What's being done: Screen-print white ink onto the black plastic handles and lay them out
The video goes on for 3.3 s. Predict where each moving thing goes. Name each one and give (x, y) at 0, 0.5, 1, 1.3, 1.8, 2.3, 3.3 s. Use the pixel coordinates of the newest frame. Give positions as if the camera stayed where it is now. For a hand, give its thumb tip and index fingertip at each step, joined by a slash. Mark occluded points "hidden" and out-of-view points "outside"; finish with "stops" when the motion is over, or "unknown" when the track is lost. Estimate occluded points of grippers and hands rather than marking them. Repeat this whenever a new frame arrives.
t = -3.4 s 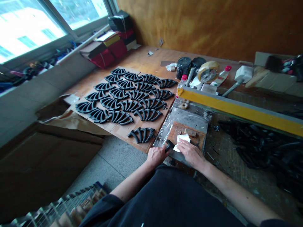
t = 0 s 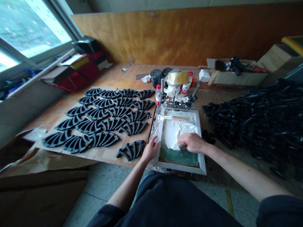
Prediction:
screen-printing frame with yellow edge: (180, 140) (180, 140) (211, 115) (193, 99) stops
small ink squeegee: (181, 143) (175, 129) (176, 99) (176, 99) hidden hidden hidden
black plastic handle: hidden hidden (175, 140) (174, 138) (113, 162) (114, 153) (112, 152)
left hand: (159, 142)/(158, 136) (159, 141)/(157, 136) (150, 108)/(159, 109) (165, 131)/(169, 133) (123, 158)/(129, 163) (121, 152)/(123, 160) (112, 161)/(117, 167)
right hand: (182, 144)/(177, 146) (175, 133)/(171, 128) unknown

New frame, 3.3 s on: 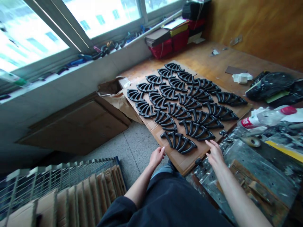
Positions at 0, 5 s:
cardboard sheet with rows of black handles: (182, 108) outside
right hand: (206, 140)/(210, 139) outside

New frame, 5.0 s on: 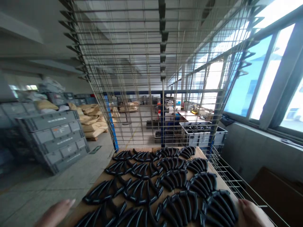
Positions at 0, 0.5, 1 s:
cardboard sheet with rows of black handles: (156, 189) (166, 165) (166, 165)
wire drying rack shelf: (163, 82) (162, 85) (162, 75)

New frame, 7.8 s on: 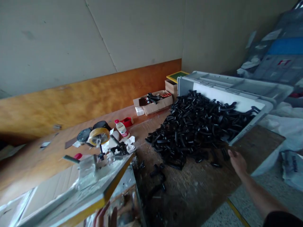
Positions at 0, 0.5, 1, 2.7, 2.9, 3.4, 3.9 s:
screen-printing frame with yellow edge: (80, 195) (80, 195) (80, 195) (119, 210) (126, 210) (112, 222) (112, 222)
small ink squeegee: (88, 172) (88, 172) (88, 172) (88, 172) (88, 172) (107, 200) outside
bunch of black plastic handles: (189, 148) (182, 150) (169, 154) (146, 158) stops
left hand: (119, 198)/(116, 195) (164, 154)/(158, 147) (162, 158)/(155, 155) outside outside outside outside
right hand: (228, 151)/(230, 152) (199, 143)/(201, 141) (176, 151)/(178, 146) unknown

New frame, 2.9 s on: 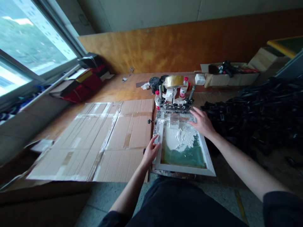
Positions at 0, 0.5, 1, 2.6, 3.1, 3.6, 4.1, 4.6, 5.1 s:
screen-printing frame with yellow edge: (182, 143) (180, 142) (180, 142) (180, 142) (180, 142) (183, 143) (181, 142) (181, 142) (201, 106)
small ink squeegee: (174, 122) (180, 128) (181, 144) hidden hidden (175, 120) (177, 148) (176, 131) hidden
black plastic handle: hidden hidden hidden (139, 141) (139, 144) (138, 148) stops
left hand: (160, 143)/(158, 137) (161, 145)/(159, 140) (161, 145)/(160, 140) (146, 142)/(145, 149) (148, 114)/(153, 116) (159, 142)/(160, 138) (161, 145)/(159, 140) (162, 144)/(159, 138) (149, 111)/(158, 110)
right hand: (191, 121)/(191, 113) (181, 130)/(181, 130) (182, 144)/(179, 146) (203, 142)/(204, 137) (182, 141)/(175, 139) unknown

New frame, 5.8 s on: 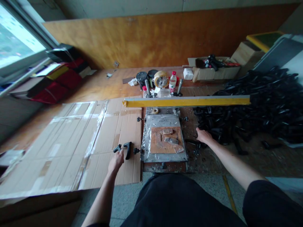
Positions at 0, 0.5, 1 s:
screen-printing frame with yellow edge: (182, 101) (182, 101) (172, 138)
black plastic handle: (196, 133) (167, 136) hidden
right hand: (197, 136)/(196, 131) (172, 134)/(168, 132) (187, 116)/(187, 114)

